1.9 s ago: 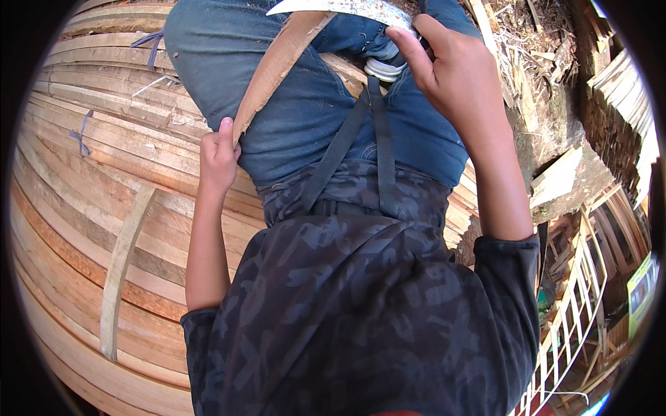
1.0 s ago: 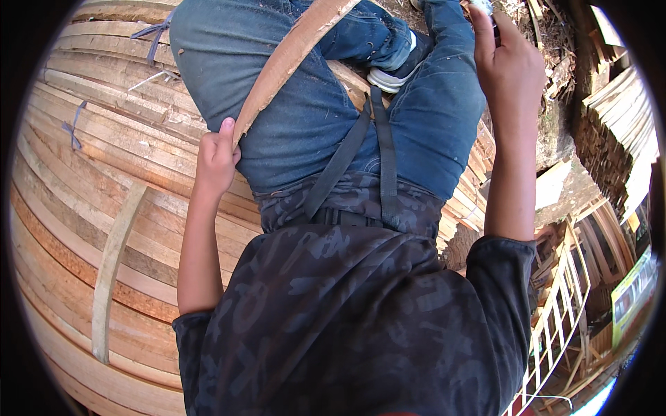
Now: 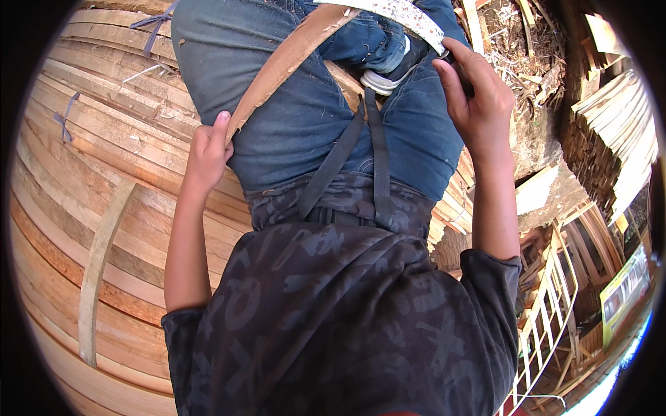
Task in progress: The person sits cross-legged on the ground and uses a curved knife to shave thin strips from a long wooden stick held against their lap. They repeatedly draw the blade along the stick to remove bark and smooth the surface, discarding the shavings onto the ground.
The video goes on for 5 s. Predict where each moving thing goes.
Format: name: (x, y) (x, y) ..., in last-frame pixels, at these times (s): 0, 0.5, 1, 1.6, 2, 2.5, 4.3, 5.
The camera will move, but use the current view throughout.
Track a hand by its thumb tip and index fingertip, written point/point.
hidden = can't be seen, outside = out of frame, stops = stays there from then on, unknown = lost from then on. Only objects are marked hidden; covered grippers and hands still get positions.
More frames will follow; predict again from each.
long thin wooden stick: (298, 45) (296, 42) (297, 42) (284, 34) (283, 34) (284, 33) (292, 14) (313, 2)
curved knife: (418, 23) (430, 13) (506, 1) (434, 12) (455, 7) outside outside outside
left hand: (223, 109)/(222, 153) (223, 107)/(220, 148) (226, 104)/(220, 145) (223, 107)/(214, 142) (221, 105)/(209, 145) stops
right hand: (436, 62)/(445, 42) (440, 40)/(449, 23) (505, 14)/(513, 3) (439, 31)/(450, 20) (457, 18)/(466, 13) (514, 7)/(519, 8) outside outside

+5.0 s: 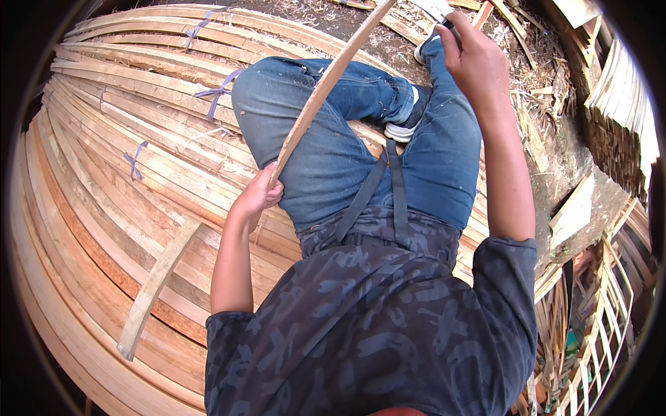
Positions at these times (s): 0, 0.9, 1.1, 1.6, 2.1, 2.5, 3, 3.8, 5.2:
long thin wooden stick: (331, 75) (334, 86) (338, 90) (344, 81) (356, 74) (351, 80) (355, 80) (350, 92) (336, 91)
curved knife: (437, 9) (387, 67) (386, 68) (408, 36) outside (398, 53) (417, 41) (396, 84) (397, 46)
left hand: (274, 159)/(263, 191) (277, 168)/(279, 201) (279, 168)/(280, 201) (283, 166)/(284, 198) (288, 162)/(288, 193) (288, 163)/(287, 193) (290, 165)/(290, 193) (283, 158)/(272, 189) (283, 155)/(270, 191)
right hand: (432, 36)/(442, 32) (408, 95)/(417, 84) (408, 91)/(417, 80) (436, 51)/(440, 38) (471, 24)/(478, 19) (423, 77)/(429, 65) (442, 59)/(449, 49) (411, 108)/(415, 97) (423, 65)/(428, 53)

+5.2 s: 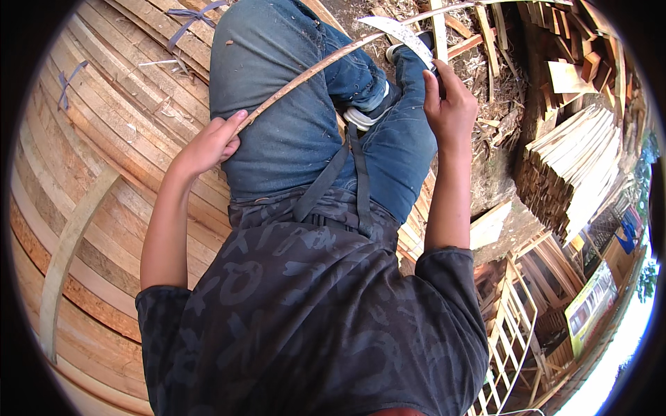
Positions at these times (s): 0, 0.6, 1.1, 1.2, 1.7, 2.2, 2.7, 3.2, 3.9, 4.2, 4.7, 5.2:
long thin wooden stick: (331, 59) (333, 57) (335, 57) (334, 57) (300, 53) (301, 64) (295, 67) (299, 67) (298, 68) (302, 67) (298, 65) (307, 58)
curved knife: (414, 44) (442, 30) (495, 40) (461, 42) (359, 45) (358, 55) (353, 58) (392, 44) (363, 46) (397, 48) (356, 41) (388, 39)
left hand: (244, 110)/(217, 149) (246, 108)/(219, 148) (243, 111)/(215, 149) (242, 111)/(212, 149) (227, 129)/(209, 160) (217, 153)/(195, 180) (227, 162)/(208, 191) (235, 167)/(219, 199) (232, 170)/(220, 200) (235, 167)/(223, 198) (231, 167)/(218, 197) (236, 162)/(223, 193)
right hand: (430, 71)/(438, 63) (452, 58)/(459, 52) (484, 71)/(490, 69) (456, 77)/(462, 72) (366, 83)/(379, 74) (365, 82)/(369, 88) (359, 79)/(374, 89) (393, 51)/(402, 60) (369, 61)/(383, 65) (390, 43)/(403, 50) (365, 60)/(381, 62) (380, 46)/(395, 52)

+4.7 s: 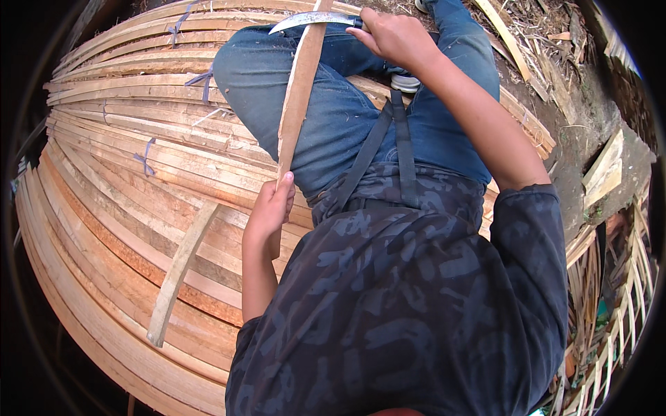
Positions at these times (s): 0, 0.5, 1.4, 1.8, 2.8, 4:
long thin wooden stick: (305, 67) (307, 58) (311, 54) (310, 57) (316, 47) (317, 51)
curved knife: (337, 19) outside outside (347, 8) hidden (351, 2)
left hand: (290, 172)/(286, 200) (292, 167)/(288, 195) (291, 164)/(287, 193) (293, 163)/(290, 192) (299, 160)/(300, 187) (302, 154)/(301, 184)
right hand: (357, 29)/(376, 21) (364, 7)/(385, 4) (367, 7)/(386, 4) (367, 18)/(386, 12) outside (371, 11)/(387, 4)

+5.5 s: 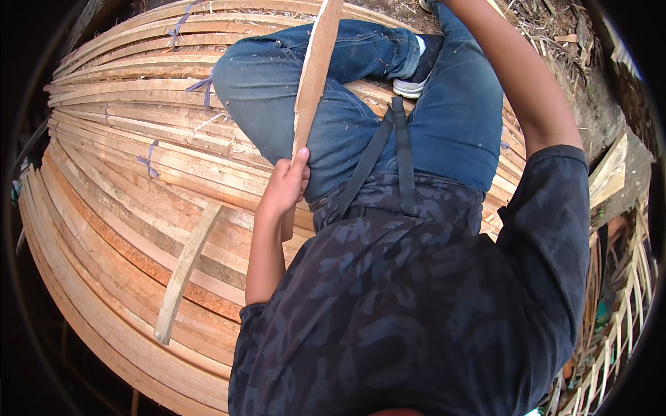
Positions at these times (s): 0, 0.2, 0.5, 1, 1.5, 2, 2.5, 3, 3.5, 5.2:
long thin wooden stick: (319, 54) (326, 56) (336, 58) (333, 48) (339, 38) (339, 43) (330, 48) (338, 81) (346, 82) (363, 85)
curved knife: hidden (329, 2) hidden hidden hidden hidden (372, 15) (367, 53) (392, 30) (416, 49)
left hand: (304, 146)/(301, 179) (303, 149)/(297, 182) (306, 149)/(301, 182) (306, 145)/(300, 178) (302, 145)/(297, 178) (306, 144)/(301, 178) (304, 154)/(300, 181) (302, 190)/(300, 201) (310, 179)/(308, 191) (316, 170)/(311, 187)
right hand: outside outside outside outside outside outside (385, 43)/(396, 38) (384, 77)/(399, 74) (417, 47)/(437, 40) (439, 69)/(459, 62)

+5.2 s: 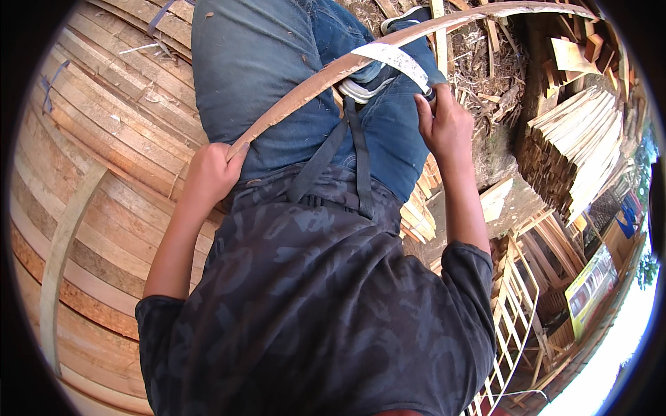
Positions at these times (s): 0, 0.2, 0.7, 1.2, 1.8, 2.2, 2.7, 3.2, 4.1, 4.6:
long thin wooden stick: (333, 73) (340, 67) (351, 63) (350, 65) (340, 67) (345, 65) (344, 64) (342, 60) (332, 59) (327, 59)
curved knife: (408, 66) (487, 38) (479, 36) (489, 36) (399, 53) (450, 35) (453, 42) (458, 40) (515, 58) (436, 60)
right hand: (420, 90)/(437, 91) (478, 61)/(491, 71) (471, 66)/(484, 79) (486, 65)/(499, 79) (418, 86)/(441, 89) (455, 66)/(472, 78) (455, 74)/(471, 89) (452, 69)/(464, 85) (500, 72)/(498, 83) (420, 78)/(422, 84)

